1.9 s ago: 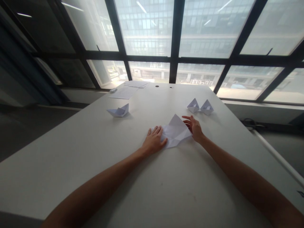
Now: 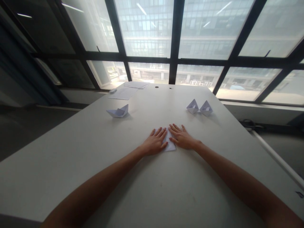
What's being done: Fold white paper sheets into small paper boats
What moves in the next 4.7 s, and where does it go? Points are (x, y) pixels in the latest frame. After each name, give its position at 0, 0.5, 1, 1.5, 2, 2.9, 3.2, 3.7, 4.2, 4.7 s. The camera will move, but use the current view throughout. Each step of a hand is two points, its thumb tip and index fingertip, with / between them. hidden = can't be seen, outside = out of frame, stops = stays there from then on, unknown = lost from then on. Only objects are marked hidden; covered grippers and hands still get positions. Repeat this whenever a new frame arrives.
left hand: (168, 143)/(168, 131) (168, 143)/(168, 131) (163, 136)/(160, 126) (163, 136)/(161, 126) (158, 128)/(156, 120) (168, 141)/(170, 132) (168, 144)/(169, 132) (170, 144)/(164, 130) (162, 137)/(163, 129) (166, 138)/(165, 130)
right hand: (170, 139)/(168, 128) (172, 141)/(168, 128) (170, 140)/(167, 131) (170, 140)/(166, 131) (170, 140)/(166, 132) (179, 123)/(178, 132) (176, 131)/(174, 131) (176, 131)/(176, 131) (170, 135)/(165, 135) (168, 140)/(163, 140)

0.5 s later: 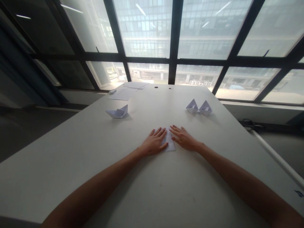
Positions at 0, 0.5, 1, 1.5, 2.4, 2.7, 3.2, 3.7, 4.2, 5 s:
left hand: (168, 144)/(168, 131) (163, 136)/(159, 126) (163, 136)/(161, 126) (158, 129)/(155, 120) (168, 141)/(169, 132) (168, 144)/(169, 132) (170, 144)/(164, 130) (162, 137)/(162, 129) (165, 138)/(165, 130) (166, 140)/(167, 130)
right hand: (171, 141)/(168, 129) (170, 140)/(166, 131) (169, 140)/(166, 131) (169, 140)/(166, 132) (178, 123)/(177, 132) (175, 131)/(174, 131) (176, 131)/(175, 131) (170, 135)/(165, 135) (168, 140)/(163, 140) (173, 126)/(174, 137)

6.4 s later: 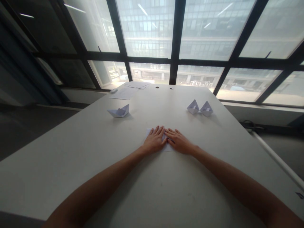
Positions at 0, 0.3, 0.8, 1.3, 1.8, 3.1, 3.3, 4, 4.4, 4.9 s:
white paper sheet: (166, 139) (165, 140) (163, 137) (163, 137) (168, 136) (165, 141) (163, 142) (165, 141) (172, 138) (169, 134)
left hand: (167, 138)/(165, 129) (166, 136)/(163, 127) (157, 130)/(152, 121) (157, 130)/(154, 120) (170, 140)/(172, 135) (166, 139)/(162, 129) (161, 134)/(153, 127) (162, 140)/(167, 133) (166, 144)/(172, 138) (169, 145)/(172, 135)

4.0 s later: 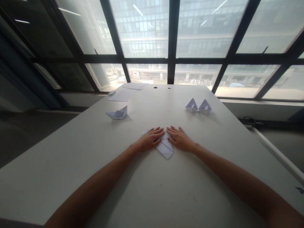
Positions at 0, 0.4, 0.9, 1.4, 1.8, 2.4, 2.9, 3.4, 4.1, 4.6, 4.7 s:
white paper sheet: (164, 141) (171, 138) (168, 133) (167, 132) (168, 133) (167, 133) (178, 130) (179, 128) (178, 134) (176, 131) (176, 131)
left hand: (162, 140)/(166, 133) (165, 144)/(171, 138) (168, 144)/(171, 134) (168, 140)/(170, 135) (167, 139)/(170, 135) (167, 144)/(169, 133) (178, 142)/(180, 133) (176, 138)/(178, 135) (173, 133)/(176, 130) (177, 138)/(178, 129) (175, 137)/(173, 127)
right hand: (169, 138)/(166, 129) (175, 133)/(172, 128) (170, 138)/(169, 136) (169, 139)/(167, 136) (172, 135)/(171, 138) (171, 136)/(168, 135) (179, 134)/(178, 133) (176, 135)/(179, 135) (186, 133)/(185, 131) (179, 135)/(178, 127) (178, 136)/(180, 127)

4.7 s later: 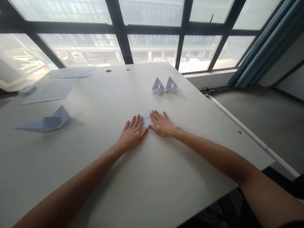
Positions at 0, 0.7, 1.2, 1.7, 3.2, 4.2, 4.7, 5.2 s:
white paper sheet: (146, 121) (146, 123) (146, 117) (146, 119) (146, 123) (148, 122) (149, 118) (156, 109)
left hand: (146, 128)/(142, 117) (139, 126)/(138, 118) (133, 119)/(135, 120) (136, 122)/(136, 114) (147, 130)/(143, 120) (140, 129)/(144, 117) (140, 123)/(134, 112) (137, 119)/(133, 114)
right hand: (149, 125)/(149, 115) (154, 124)/(150, 115) (158, 115)/(155, 116) (157, 118)/(156, 115) (155, 128)/(153, 123) (157, 127)/(154, 115) (147, 124)/(148, 123) (152, 113)/(155, 113)

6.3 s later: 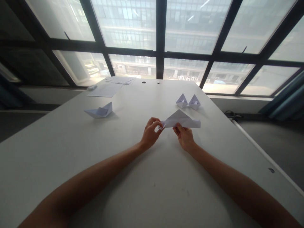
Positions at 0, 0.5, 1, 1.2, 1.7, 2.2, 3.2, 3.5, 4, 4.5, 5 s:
white paper sheet: (180, 120) (179, 120) (178, 121) (178, 121) (179, 120) (178, 121) (174, 119) stops
right hand: (176, 123)/(178, 124) (176, 123)/(178, 124) (176, 124)/(177, 126) (176, 124)/(177, 125) (176, 124)/(177, 125) (175, 124)/(177, 124) (191, 125)/(189, 120) (192, 125)/(193, 123) (187, 126)/(186, 123) (194, 120)/(197, 118) (189, 123)/(188, 125)

